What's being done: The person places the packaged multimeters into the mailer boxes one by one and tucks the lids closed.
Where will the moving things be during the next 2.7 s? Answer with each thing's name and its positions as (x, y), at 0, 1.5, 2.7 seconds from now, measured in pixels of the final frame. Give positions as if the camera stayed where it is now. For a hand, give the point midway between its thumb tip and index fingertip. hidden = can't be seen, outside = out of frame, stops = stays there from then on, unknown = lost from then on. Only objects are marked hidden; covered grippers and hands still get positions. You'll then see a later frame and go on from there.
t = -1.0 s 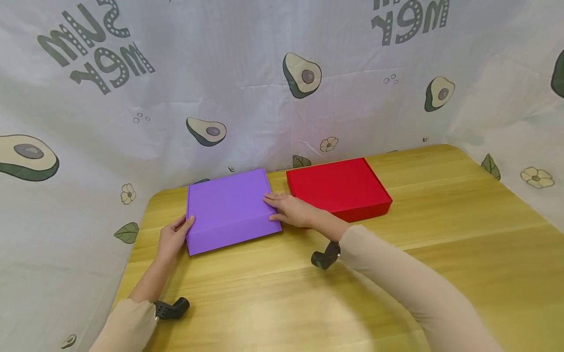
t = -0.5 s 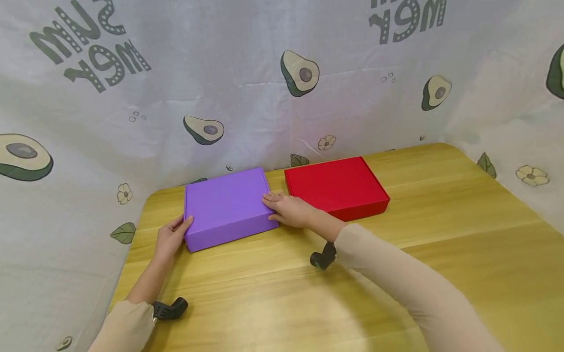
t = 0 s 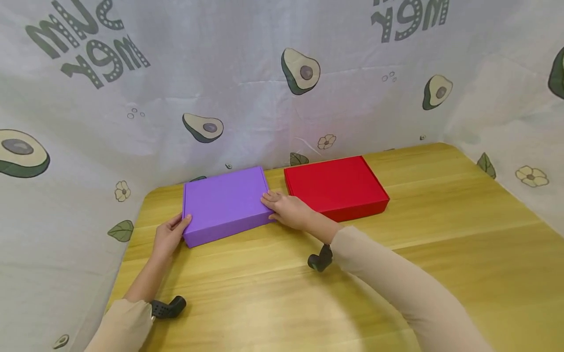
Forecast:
left hand: (194, 214) (194, 215) (200, 231)
right hand: (274, 210) (277, 193) (278, 195)

